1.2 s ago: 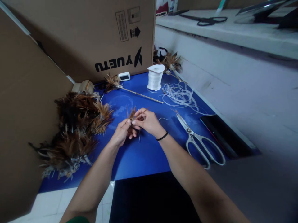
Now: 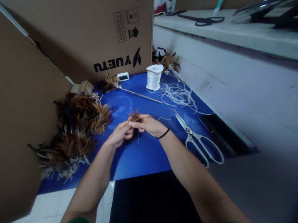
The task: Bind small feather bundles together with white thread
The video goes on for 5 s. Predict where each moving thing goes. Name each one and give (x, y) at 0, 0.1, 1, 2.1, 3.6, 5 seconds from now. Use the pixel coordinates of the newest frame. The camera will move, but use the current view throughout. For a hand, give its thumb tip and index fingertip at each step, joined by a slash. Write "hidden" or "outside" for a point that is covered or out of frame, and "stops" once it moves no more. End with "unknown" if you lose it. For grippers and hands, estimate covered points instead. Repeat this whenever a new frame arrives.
small brown feather bundle: (135, 118) (135, 118) (137, 115) (135, 116) (141, 112) (141, 113)
left hand: (134, 122)/(133, 128) (134, 123)/(133, 129) (123, 115)/(125, 118) (129, 122)/(131, 120) (131, 120)/(130, 121) (135, 122)/(131, 119)
right hand: (130, 124)/(129, 121) (130, 124)/(129, 121) (134, 117)/(135, 120) stops

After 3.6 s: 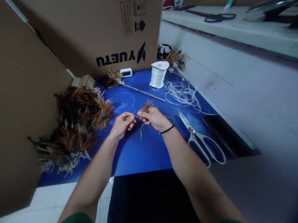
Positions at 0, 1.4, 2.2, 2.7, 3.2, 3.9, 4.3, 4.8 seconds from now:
left hand: (135, 116)/(133, 117) (139, 119)/(134, 116) (137, 116)/(138, 122) (135, 115)/(138, 122) (135, 117)/(135, 122) stops

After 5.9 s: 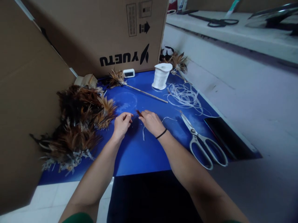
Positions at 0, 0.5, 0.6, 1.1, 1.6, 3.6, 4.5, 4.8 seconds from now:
small brown feather bundle: (139, 114) (143, 112) (143, 112) (138, 110) (137, 111) (150, 128) (124, 104) (128, 104)
left hand: (131, 114)/(133, 116) (139, 117)/(141, 123) (140, 118)/(142, 124) (139, 118)/(138, 123) (140, 119)/(139, 122) (137, 128)/(142, 123) (130, 112)/(133, 114) (132, 113)/(134, 116)
right hand: (140, 117)/(140, 117) (137, 116)/(139, 119) (137, 117)/(139, 119) (138, 117)/(140, 113) (140, 112)/(141, 113) (110, 119)/(106, 119) (142, 110)/(139, 109) (143, 113)/(139, 113)

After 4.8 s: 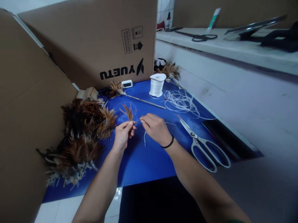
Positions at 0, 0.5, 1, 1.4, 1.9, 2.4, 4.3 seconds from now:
small brown feather bundle: (129, 113) (131, 115) (135, 116) (134, 116) (136, 118) (141, 117) (142, 123)
left hand: (133, 121)/(135, 124) (135, 122)/(137, 124) (138, 124)/(138, 129) (134, 123)/(136, 127) (132, 125)/(136, 130) (135, 126)/(138, 132) (137, 132)/(141, 137)
right hand: (143, 120)/(140, 121) (143, 121)/(142, 123) (141, 122)/(140, 124) (144, 121)/(145, 124) (133, 125)/(134, 124) (135, 121)/(136, 124) (120, 129)/(117, 126)

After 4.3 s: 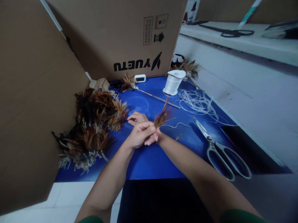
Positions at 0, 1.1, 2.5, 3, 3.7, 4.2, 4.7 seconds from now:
small brown feather bundle: (161, 118) (138, 103) (143, 108) (143, 107) (145, 108) (148, 109) (145, 107)
left hand: (156, 127)/(158, 133) (137, 113)/(140, 116) (143, 114)/(142, 118) (145, 115)/(142, 120) (147, 116)/(146, 119) (148, 117)/(148, 121) (146, 115)/(146, 119)
right hand: (132, 123)/(129, 119) (133, 119)/(132, 120) (151, 116)/(148, 112) (143, 118)/(143, 116) (149, 114)/(148, 115) (150, 114)/(148, 115) (147, 116)/(149, 110)

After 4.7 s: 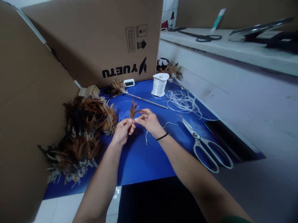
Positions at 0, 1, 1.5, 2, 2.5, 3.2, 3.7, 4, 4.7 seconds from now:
small brown feather bundle: (133, 111) (139, 114) (143, 113) (143, 115) (137, 115) (88, 107) (73, 110) (75, 110) (91, 108)
left hand: (133, 119)/(134, 123) (132, 122)/(136, 122) (134, 120)/(137, 124) (137, 122)/(141, 127) (138, 123)/(138, 127) (100, 113)/(105, 117) (85, 115)/(91, 118) (86, 115)/(92, 118) (99, 112)/(103, 116)
right hand: (135, 119)/(137, 113) (131, 120)/(132, 118) (135, 116)/(137, 120) (136, 120)/(140, 126) (136, 122)/(135, 120) (132, 123)/(131, 122) (117, 128)/(116, 128) (112, 125)/(114, 125) (118, 125)/(119, 126)

